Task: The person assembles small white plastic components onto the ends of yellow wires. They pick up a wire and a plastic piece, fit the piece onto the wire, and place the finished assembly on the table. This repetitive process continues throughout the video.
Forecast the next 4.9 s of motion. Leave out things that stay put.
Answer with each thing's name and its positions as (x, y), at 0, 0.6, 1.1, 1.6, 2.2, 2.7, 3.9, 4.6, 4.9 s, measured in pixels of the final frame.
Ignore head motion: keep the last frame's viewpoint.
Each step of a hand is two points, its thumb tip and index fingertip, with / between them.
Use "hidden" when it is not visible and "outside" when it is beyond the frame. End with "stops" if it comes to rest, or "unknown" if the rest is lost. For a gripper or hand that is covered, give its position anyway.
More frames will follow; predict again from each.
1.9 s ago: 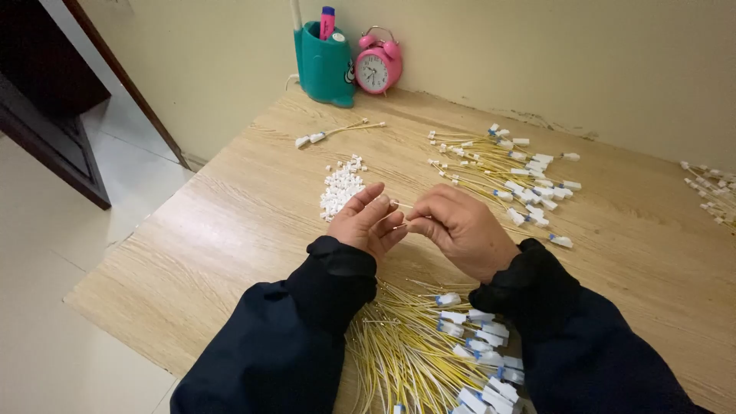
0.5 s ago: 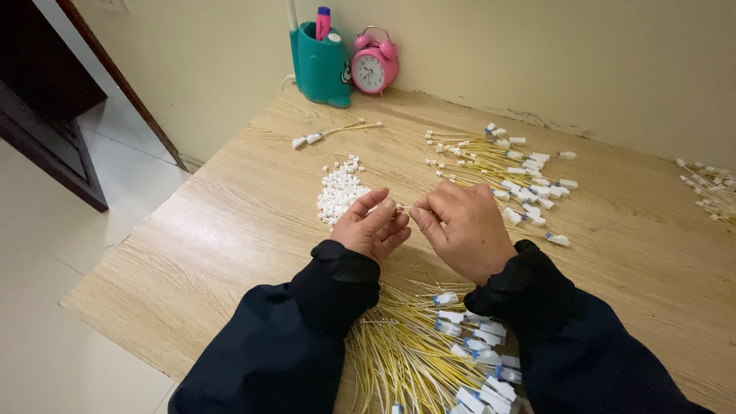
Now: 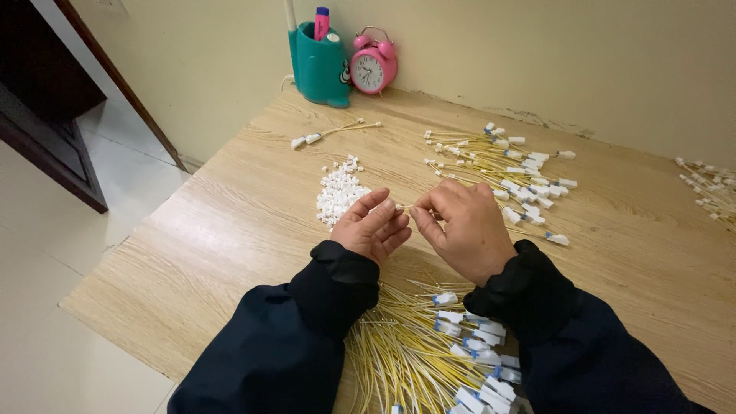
yellow wire with white and blue plug: (412, 209) (411, 209) (412, 211) (471, 187) (484, 203) (484, 203) hidden hidden hidden
yellow wire with white and blue plug: hidden hidden hidden hidden (484, 281) (484, 270) (408, 204) (406, 201) (413, 205)
small white plastic connector: (399, 207) (400, 206) (404, 209) (438, 175) (450, 184) (450, 184) hidden hidden hidden
left hand: (391, 203)/(386, 194) (392, 205)/(387, 194) (397, 206)/(390, 195) (389, 201)/(383, 187) (435, 257)/(439, 237) (433, 249)/(432, 235) (395, 198)/(395, 194) (381, 185)/(384, 187) (410, 202)/(402, 197)
right hand: (411, 211)/(422, 217) (414, 209)/(424, 217) (410, 211)/(418, 218) (462, 197)/(463, 179) (524, 274)/(508, 265) (544, 277)/(532, 269) (452, 202)/(439, 205) (426, 219)/(424, 195) (440, 220)/(435, 213)

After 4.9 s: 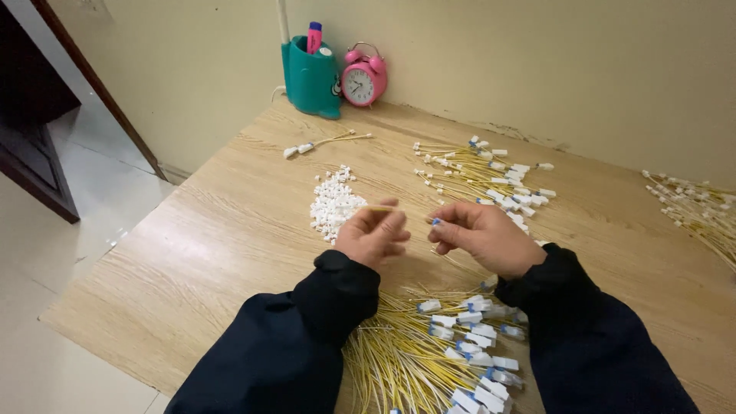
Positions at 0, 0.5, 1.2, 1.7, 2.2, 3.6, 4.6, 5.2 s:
yellow wire with white and blue plug: (407, 214) (408, 224) (403, 222) (402, 218) (416, 236) (416, 239) (406, 231) (413, 235)
left hand: (405, 211)/(396, 206) (415, 226)/(408, 227) (375, 198)/(367, 200) (369, 194)/(366, 185) (400, 212)/(395, 204) (374, 216)/(372, 215) (384, 217)/(384, 210) (376, 215)/(380, 206)
right hand: (435, 228)/(429, 222) (421, 239)/(416, 231) (428, 250)/(424, 247) (434, 247)/(430, 245) (405, 222)/(400, 216) (409, 228)/(411, 223) (409, 224)/(408, 228) (411, 216)/(410, 222)

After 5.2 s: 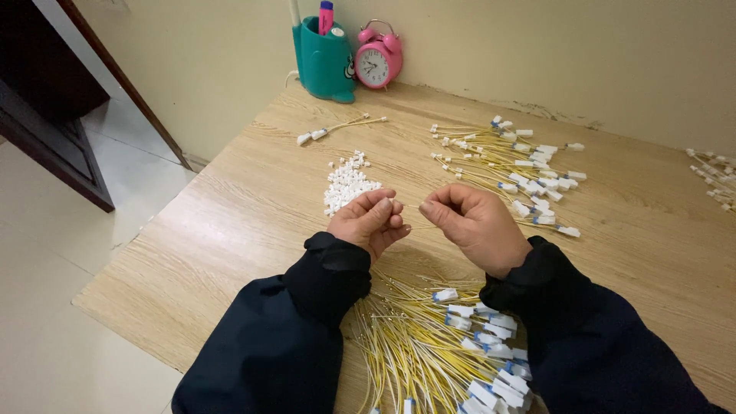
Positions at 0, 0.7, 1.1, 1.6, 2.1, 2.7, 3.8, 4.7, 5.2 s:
small white plastic connector: (392, 201) (402, 208) (403, 209) (406, 219) (407, 218) stops
left hand: (389, 201)/(394, 192) (398, 205)/(408, 199) (400, 206)/(410, 200) (402, 214)/(410, 208) (403, 215)/(411, 209) (404, 212)/(409, 209) (404, 210)/(404, 202) (397, 206)/(399, 198) (398, 209)/(398, 195)
right hand: (424, 202)/(424, 208) (427, 209)/(427, 216) (431, 211)/(428, 218) (431, 217)/(432, 227) (428, 216)/(428, 221) (429, 213)/(431, 224) (428, 198)/(420, 206) (421, 211)/(427, 221) (425, 210)/(431, 220)

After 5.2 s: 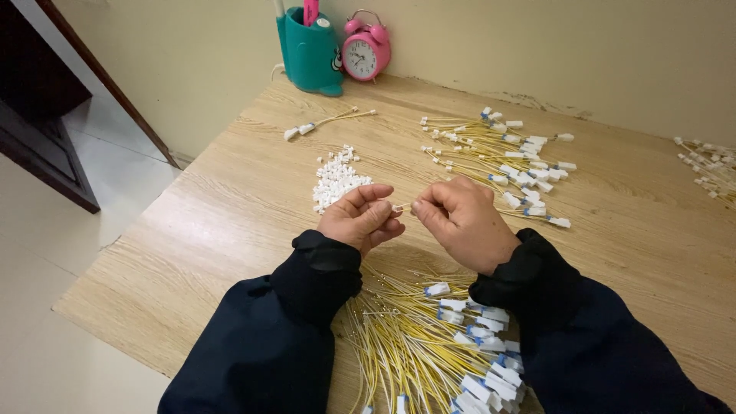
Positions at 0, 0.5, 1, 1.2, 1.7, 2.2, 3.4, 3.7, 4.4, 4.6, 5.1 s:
yellow wire with white and blue plug: (412, 208) (412, 207) (412, 207) (412, 207) (411, 210) (408, 205) (480, 204) (471, 203) stops
yellow wire with white and blue plug: hidden hidden hidden hidden hidden hidden (482, 254) (482, 254) (491, 253) (485, 261) (470, 225)
small white plastic connector: (396, 208) (395, 208) (395, 209) (394, 209) (397, 211) (397, 206) (449, 185) (427, 189) stops
left hand: (388, 205)/(388, 191) (389, 204)/(389, 192) (390, 206)/(391, 194) (388, 206)/(389, 193) (392, 208)/(390, 191) (392, 204)/(384, 184) (395, 207)/(389, 186) (405, 216)/(403, 196) (410, 220)/(409, 203) (409, 222)/(409, 206) (396, 197)/(396, 189)
right hand: (415, 205)/(421, 216) (417, 202)/(423, 213) (414, 206)/(424, 216) (414, 207)/(423, 218) (412, 205)/(420, 218) (413, 204)/(414, 210) (486, 199)/(487, 183) (540, 263)/(538, 251) (532, 285)/(526, 263) (526, 288)/(516, 268) (520, 246)/(505, 224)

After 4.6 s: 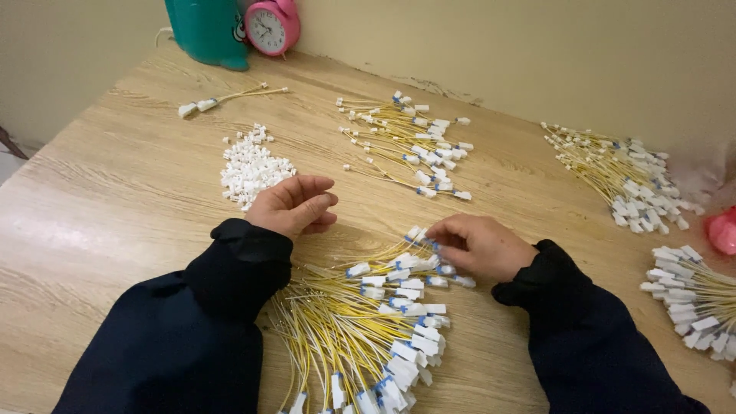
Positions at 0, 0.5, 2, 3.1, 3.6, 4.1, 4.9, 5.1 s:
yellow wire with white and blue plug: (405, 233) (390, 200) (319, 188) (323, 190) (322, 190) (323, 197) (326, 192) (328, 193)
left hand: (330, 201)/(330, 186) (316, 177)/(315, 169) (315, 191)/(314, 190) (277, 235)/(278, 223) (284, 220)/(283, 215) (289, 175)/(299, 171) (295, 176)/(303, 174) (295, 178)/(301, 172)
right hand: (440, 254)/(431, 238) (434, 217)/(420, 198) (321, 187)/(318, 187) (323, 192)/(324, 184) (324, 192)/(323, 185) (324, 191)/(319, 186) (328, 181)/(325, 183) (325, 179)/(324, 178)

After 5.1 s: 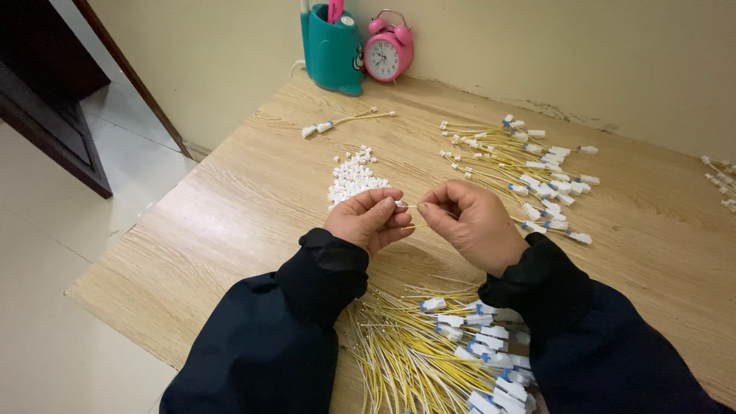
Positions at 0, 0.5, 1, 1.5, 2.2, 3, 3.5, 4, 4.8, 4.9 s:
yellow wire with white and blue plug: (423, 219) (423, 218) (424, 218) (422, 219) (416, 204) (416, 206) (417, 206) (417, 207) stops
left hand: (393, 200)/(399, 195) (396, 206)/(396, 191) (395, 206)/(395, 189) (397, 205)/(393, 189) (392, 201)/(386, 185) (393, 204)/(388, 187) (394, 204)/(389, 188) (396, 207)/(391, 189) (401, 208)/(397, 190) (403, 211)/(396, 191)

